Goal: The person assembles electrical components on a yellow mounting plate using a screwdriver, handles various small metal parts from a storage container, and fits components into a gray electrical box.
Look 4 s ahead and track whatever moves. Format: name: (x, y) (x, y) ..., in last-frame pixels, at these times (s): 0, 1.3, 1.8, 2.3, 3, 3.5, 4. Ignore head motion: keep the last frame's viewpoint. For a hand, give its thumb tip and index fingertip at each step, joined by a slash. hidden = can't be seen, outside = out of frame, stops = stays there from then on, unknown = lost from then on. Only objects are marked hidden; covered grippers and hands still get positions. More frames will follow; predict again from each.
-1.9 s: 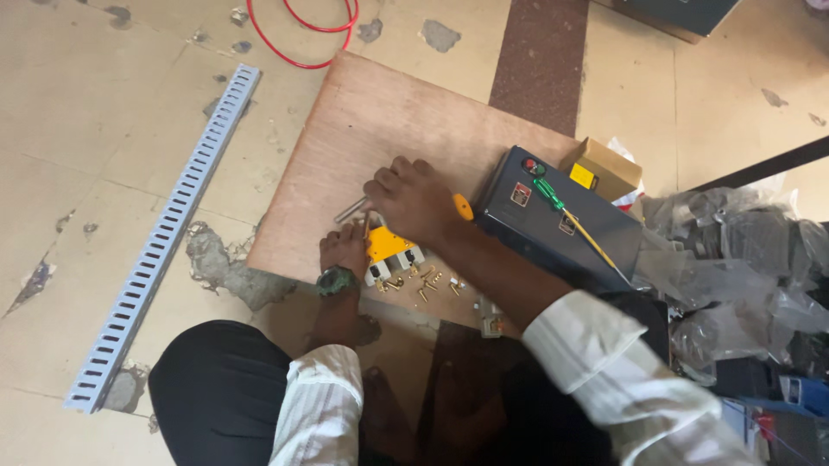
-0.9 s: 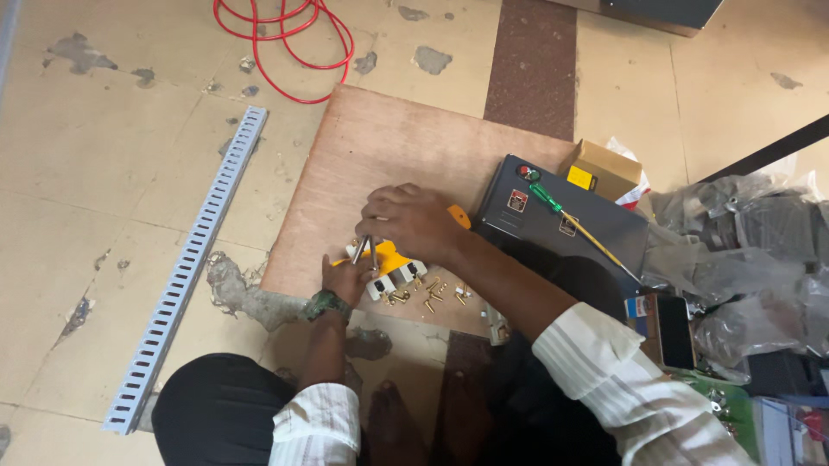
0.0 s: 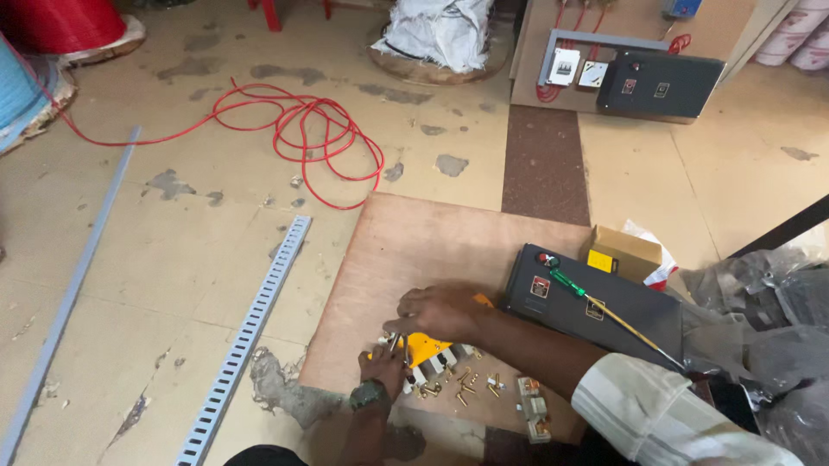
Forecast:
yellow mounting plate with three white fuse holders: (422, 347) (438, 353) (448, 346) (456, 339) (434, 331) (420, 315) (410, 296)
metal T-handle socket wrench: (402, 344) (453, 297) outside hidden hidden hidden hidden
left hand: (413, 367)/(407, 343) (406, 374)/(404, 366) unknown
right hand: (416, 330)/(390, 331) (456, 299)/(461, 296) outside outside (650, 413)/(659, 395) (456, 348)/(465, 303) (432, 318)/(440, 280)

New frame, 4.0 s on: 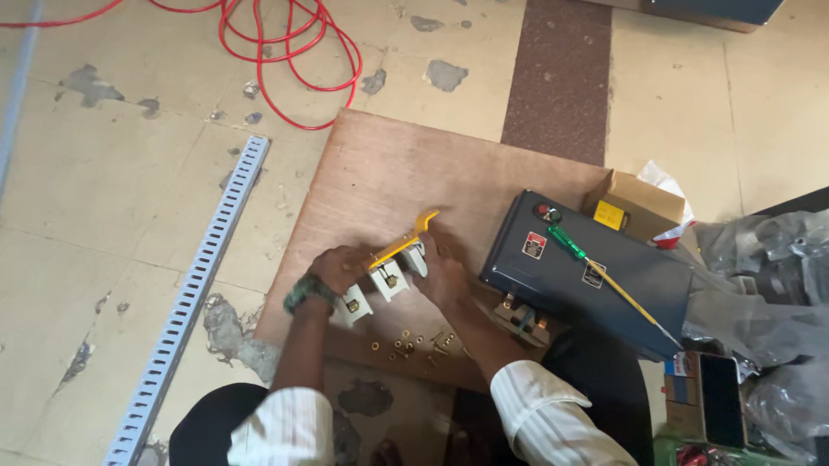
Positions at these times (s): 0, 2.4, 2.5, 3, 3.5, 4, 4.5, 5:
yellow mounting plate with three white fuse holders: (383, 269) hidden hidden hidden hidden (376, 247) stops
handful of small silver washers: hidden hidden hidden hidden hidden outside outside (564, 465)
right hand: (414, 277)/(426, 234) outside outside outside outside outside outside (631, 408)/(620, 397)

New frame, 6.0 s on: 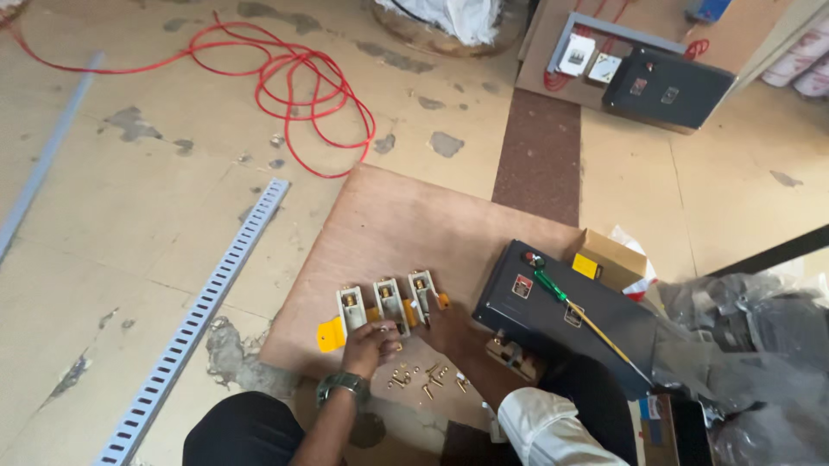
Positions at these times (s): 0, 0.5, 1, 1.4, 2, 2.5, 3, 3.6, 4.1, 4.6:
handful of small silver washers: (386, 333) (418, 380) (414, 378) (411, 375) (405, 374) (415, 372) (434, 395) (420, 371) (424, 374) (433, 383)
small brass screw: hidden hidden hidden hidden (426, 371) (440, 363) (445, 383) (449, 362) stops
left hand: (394, 323)/(398, 317) (422, 360)/(428, 361) (422, 367)/(425, 370) (416, 363)/(421, 363) (406, 358)/(414, 353) (422, 352)/(429, 350) (440, 379)/(448, 381) (441, 366)/(441, 359) (450, 376)/(445, 362) (445, 364)/(449, 356)
right hand: (412, 327)/(429, 289) (458, 339)/(457, 338) (442, 364)/(433, 357) (438, 359)/(433, 356) (420, 378)/(417, 371) (430, 366)/(429, 356) (449, 385)/(450, 376) (454, 364)/(450, 355) (454, 367)/(449, 356) (450, 371)/(450, 361)

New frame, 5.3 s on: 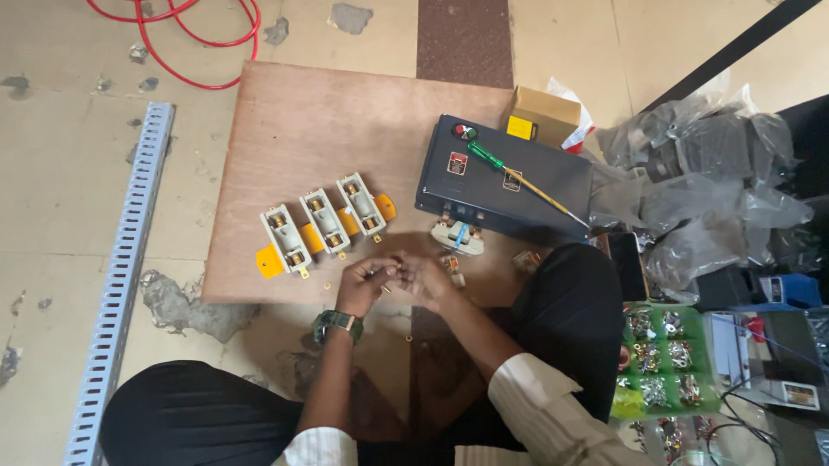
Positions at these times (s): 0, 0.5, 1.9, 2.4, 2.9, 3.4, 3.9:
small brass screw: (392, 268) (367, 268) hidden hidden hidden (397, 254) hidden
left hand: (397, 268)/(399, 262) (369, 254)/(377, 251) unknown
right hand: (402, 252)/(390, 253) (388, 318)/(384, 314) unknown

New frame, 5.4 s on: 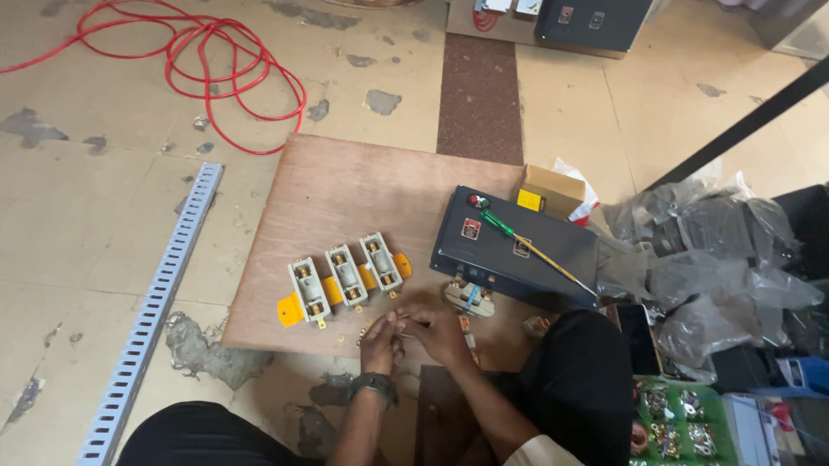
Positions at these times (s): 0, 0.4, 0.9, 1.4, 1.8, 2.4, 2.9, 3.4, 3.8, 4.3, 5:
green-handled screwdriver with yellow shaft: (536, 251) (536, 251) (519, 236) (464, 232) (434, 247) (425, 251) (423, 255) (418, 258) (417, 258) (411, 260) (408, 259)
small brass screw: (402, 320) (386, 278) (392, 295) (395, 295) (395, 294) (398, 295) stops
left hand: (395, 307)/(403, 304) (381, 325)/(390, 302) (394, 298)/(392, 295) (407, 286)/(394, 299) (407, 278)/(394, 290) (408, 285)/(394, 299) (410, 286)/(396, 298) (409, 287)/(395, 296) (410, 284)/(397, 298) (412, 287)/(400, 301) (400, 300)/(396, 302)
right hand: (404, 320)/(402, 314) (382, 279)/(390, 269) (517, 238)/(522, 234) (472, 235)/(472, 235) (446, 252)/(445, 251) (436, 256)/(436, 252) (436, 261)/(435, 257) (433, 263)/(433, 258) (431, 262)/(433, 257) (420, 268)/(422, 259) (411, 272)/(413, 260)

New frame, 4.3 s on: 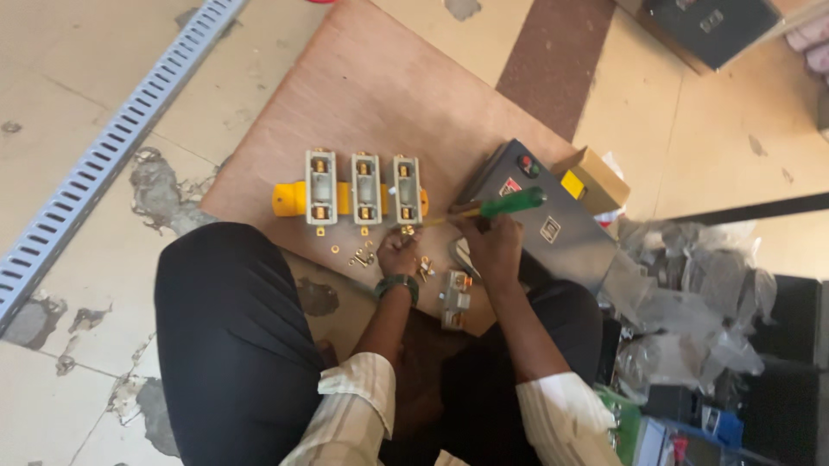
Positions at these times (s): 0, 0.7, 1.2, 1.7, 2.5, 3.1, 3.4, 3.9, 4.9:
green-handled screwdriver with yellow shaft: (475, 212) (475, 212) (467, 212) (483, 194) (502, 187) (491, 188) (502, 192) (508, 189) (490, 218)
left hand: (421, 224)/(402, 234) (403, 232)/(398, 232) (441, 218)/(438, 208) (431, 223)/(437, 203) (460, 202)/(451, 178) (450, 199)/(452, 175) (455, 216)/(461, 186) (456, 212)/(459, 177) (395, 229)/(411, 236)
right hand: (456, 216)/(461, 207) (447, 217)/(454, 205) (427, 211)/(446, 193) (466, 197)/(475, 172) (457, 185)/(492, 146) (450, 181)/(477, 145) (464, 197)/(478, 165) (462, 189)/(492, 154) (515, 210)/(532, 217)

